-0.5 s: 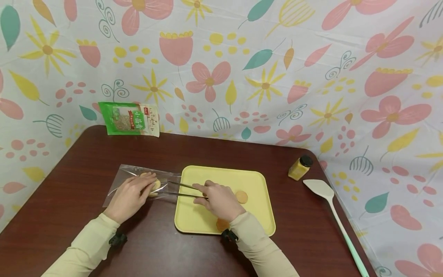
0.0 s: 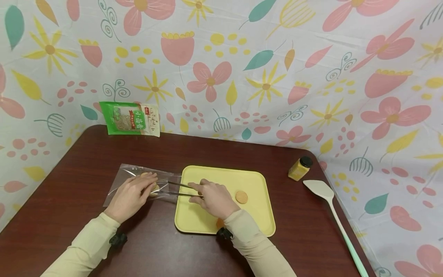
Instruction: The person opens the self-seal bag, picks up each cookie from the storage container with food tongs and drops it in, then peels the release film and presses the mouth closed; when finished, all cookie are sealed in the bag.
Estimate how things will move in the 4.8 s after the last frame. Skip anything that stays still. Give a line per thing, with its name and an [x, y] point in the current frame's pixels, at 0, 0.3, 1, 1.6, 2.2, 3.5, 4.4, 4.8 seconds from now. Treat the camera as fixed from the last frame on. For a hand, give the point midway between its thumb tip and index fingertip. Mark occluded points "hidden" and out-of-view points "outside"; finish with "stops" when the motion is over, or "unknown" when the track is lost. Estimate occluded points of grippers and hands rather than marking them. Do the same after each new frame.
metal food tongs: [186, 191] [185, 191] [191, 193] [206, 195] [249, 197] [254, 212] [254, 212] [247, 202]
flower-shaped cookie: [225, 197] [225, 197] [225, 197] [225, 197] [225, 197] [225, 197] [225, 197] [219, 188]
right hand: [195, 193] [194, 193] [201, 196] [223, 199] [265, 205] [269, 217] [268, 217] [263, 210]

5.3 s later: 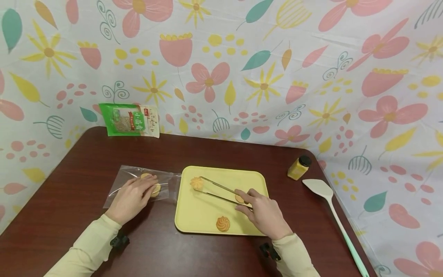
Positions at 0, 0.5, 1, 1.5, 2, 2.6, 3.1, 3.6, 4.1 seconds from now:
metal food tongs: [226, 194] [219, 194] [212, 193] [205, 194] [198, 194] [193, 192] [189, 191] [185, 191] [182, 191]
flower-shaped cookie: [197, 183] [191, 184] [184, 185] [177, 185] [170, 186] [163, 185] [158, 185] [155, 186] [153, 185]
right hand: [242, 200] [235, 200] [228, 200] [221, 199] [215, 199] [208, 196] [202, 194] [197, 193] [193, 192]

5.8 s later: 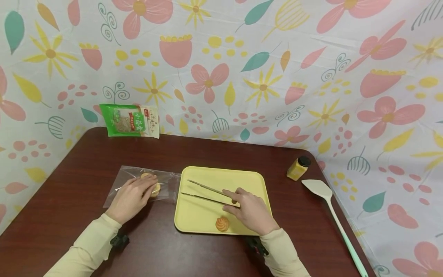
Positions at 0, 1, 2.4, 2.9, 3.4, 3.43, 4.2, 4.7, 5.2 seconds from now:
metal food tongs: [213, 195] [259, 200] [268, 209] [266, 210] [264, 210] [264, 210] [262, 207] [250, 200] [228, 194]
plain round cookie: [240, 196] [240, 196] [240, 196] [239, 196] [239, 197] [239, 197] [237, 193] [223, 188] [201, 186]
right hand: [229, 200] [275, 208] [284, 215] [282, 215] [279, 216] [279, 216] [276, 213] [264, 206] [242, 199]

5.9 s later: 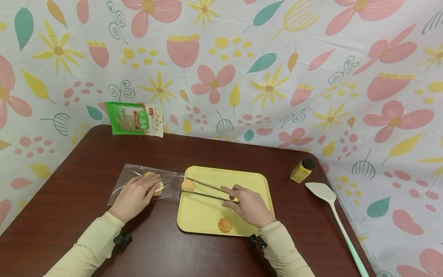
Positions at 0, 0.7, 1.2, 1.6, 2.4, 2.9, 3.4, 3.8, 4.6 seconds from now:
metal food tongs: [215, 192] [206, 191] [200, 190] [201, 190] [198, 191] [201, 193] [203, 193] [194, 189] [186, 187]
plain round cookie: [188, 185] [180, 184] [174, 185] [176, 184] [172, 186] [175, 189] [178, 189] [169, 185] [160, 184]
right hand: [228, 197] [221, 195] [214, 193] [216, 194] [213, 194] [216, 197] [218, 197] [209, 193] [199, 190]

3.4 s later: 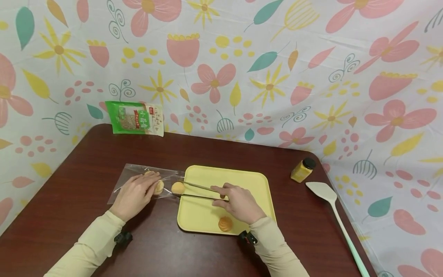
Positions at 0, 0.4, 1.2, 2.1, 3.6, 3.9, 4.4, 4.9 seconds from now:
metal food tongs: [204, 192] [194, 189] [186, 187] [186, 187] [216, 195] [232, 200] [252, 214] [253, 227]
plain round cookie: [178, 188] [169, 184] [161, 183] stops
right hand: [218, 196] [209, 192] [199, 189] [199, 189] [235, 201] [251, 207] [271, 223] [274, 235]

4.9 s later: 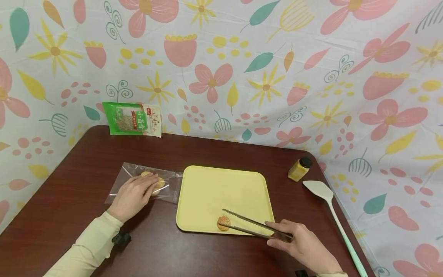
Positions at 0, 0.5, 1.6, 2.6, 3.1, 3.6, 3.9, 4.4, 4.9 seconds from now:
metal food tongs: [252, 226] [254, 230] [255, 229] [251, 219] [240, 203] [223, 194] [214, 192] [207, 191] [200, 191]
golden swirl cookie: [224, 223] [224, 223] [225, 221] [221, 210] [211, 195] [194, 187] [187, 185] [179, 187] [172, 187]
right hand: [273, 233] [274, 235] [274, 235] [270, 225] [257, 211] [240, 200] [232, 196] [224, 195] [216, 194]

